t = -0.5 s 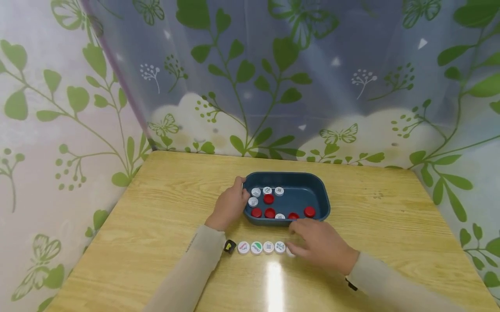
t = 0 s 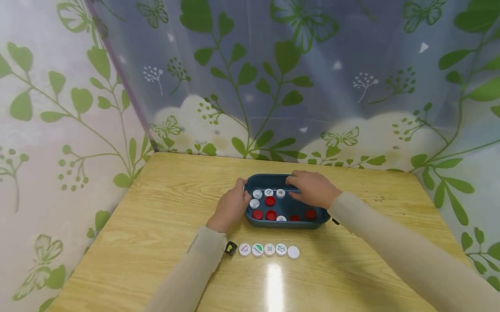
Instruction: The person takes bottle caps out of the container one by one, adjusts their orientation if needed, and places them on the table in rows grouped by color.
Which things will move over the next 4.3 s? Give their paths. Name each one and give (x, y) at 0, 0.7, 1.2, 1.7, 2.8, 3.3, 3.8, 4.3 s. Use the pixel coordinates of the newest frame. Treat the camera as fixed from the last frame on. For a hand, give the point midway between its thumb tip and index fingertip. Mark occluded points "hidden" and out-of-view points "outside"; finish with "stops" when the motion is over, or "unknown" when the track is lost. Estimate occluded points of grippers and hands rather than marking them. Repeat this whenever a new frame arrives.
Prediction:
white bottle cap with printed code: (280, 193) (280, 195) (276, 196) (275, 196) (270, 182) (256, 272) (242, 270) hidden
right hand: (286, 191) (279, 193) (277, 196) (277, 197) (272, 188) (259, 264) (245, 264) (243, 267)

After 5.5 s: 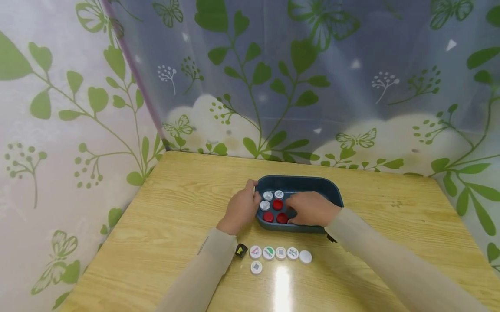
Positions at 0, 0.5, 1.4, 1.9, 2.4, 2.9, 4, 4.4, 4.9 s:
white bottle cap with printed code: hidden (294, 218) (298, 212) (297, 209) (297, 210) (296, 209) (297, 204) (291, 201) (272, 265)
right hand: (288, 216) (292, 215) (297, 211) (296, 208) (296, 209) (295, 209) (294, 204) (287, 201) (274, 261)

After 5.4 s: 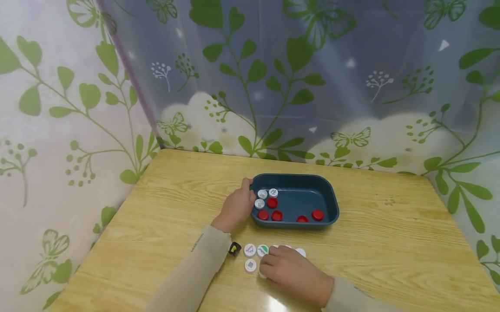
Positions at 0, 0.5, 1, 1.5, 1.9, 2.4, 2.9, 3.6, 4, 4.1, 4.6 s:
white bottle cap with teal markings: (273, 193) (273, 193) (273, 193) (273, 193) (273, 193) (273, 193) (275, 194) (272, 192) (280, 196) (284, 197) (309, 203)
right hand: (264, 268) (265, 265) (265, 268) (275, 227) (285, 187) (275, 188) (277, 193) (276, 191) (282, 193) (285, 195) (309, 203)

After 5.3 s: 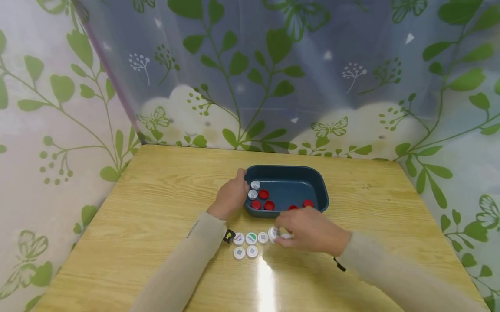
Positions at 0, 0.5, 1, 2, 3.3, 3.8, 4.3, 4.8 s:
white bottle cap with teal markings: (274, 233) (270, 257) (272, 254) (265, 252) stops
white bottle cap with gray print: (252, 194) (252, 194) (252, 194) (252, 194) hidden (264, 186) (289, 187) (289, 190)
right hand: (277, 231) (275, 255) (280, 262) (267, 216) (253, 193) (265, 189) (283, 188) (284, 192)

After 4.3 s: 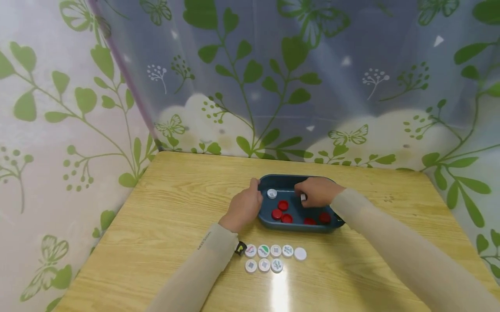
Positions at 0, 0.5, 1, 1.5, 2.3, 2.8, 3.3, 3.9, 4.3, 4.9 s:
white bottle cap with gray print: (303, 198) (303, 200) (304, 204) (299, 219) (289, 250) (294, 278) (293, 274) (290, 266) stops
right hand: (297, 198) (299, 201) (300, 203) (300, 202) (288, 245) (292, 275) (295, 279) (292, 271) (288, 241) (269, 195)

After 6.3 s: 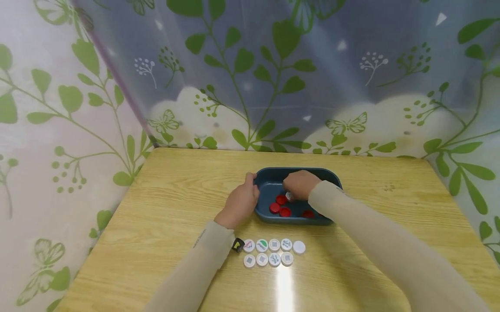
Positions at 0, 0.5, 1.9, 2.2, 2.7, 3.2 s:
white bottle cap: (290, 196) (291, 196) (301, 261) stops
right hand: (289, 195) (291, 195) (303, 262) (303, 262) (302, 261) (320, 204)

